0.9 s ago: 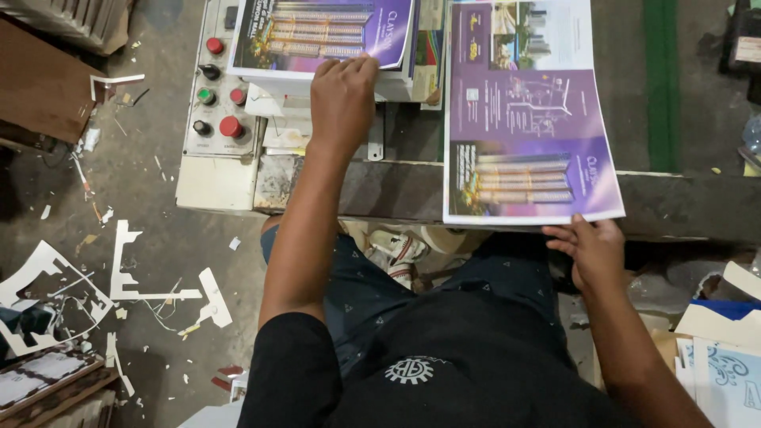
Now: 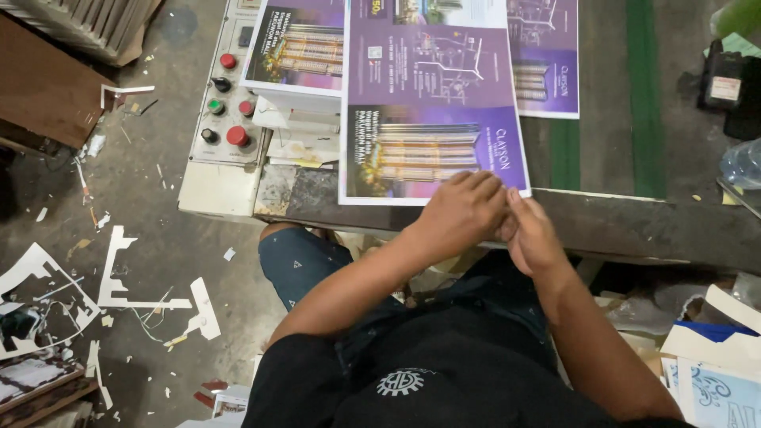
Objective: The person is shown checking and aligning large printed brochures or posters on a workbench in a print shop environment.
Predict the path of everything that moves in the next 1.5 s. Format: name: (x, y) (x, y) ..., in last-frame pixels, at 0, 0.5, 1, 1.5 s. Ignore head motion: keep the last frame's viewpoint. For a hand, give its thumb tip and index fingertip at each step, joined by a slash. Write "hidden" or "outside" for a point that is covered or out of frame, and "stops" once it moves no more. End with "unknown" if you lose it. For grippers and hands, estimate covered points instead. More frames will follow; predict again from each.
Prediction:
purple printed brochure sheet: (430, 69) (537, 109) (514, 110) (511, 62)
purple printed brochure sheet: (300, 38) (300, 38) (326, 65) (320, 56)
left hand: (495, 203)/(495, 187) (404, 107)/(369, 60) (379, 94)/(376, 93) (372, 96)/(371, 95)
right hand: (515, 198)/(500, 198) (610, 231)/(605, 224) (578, 210)/(573, 207) (580, 197)/(580, 186)

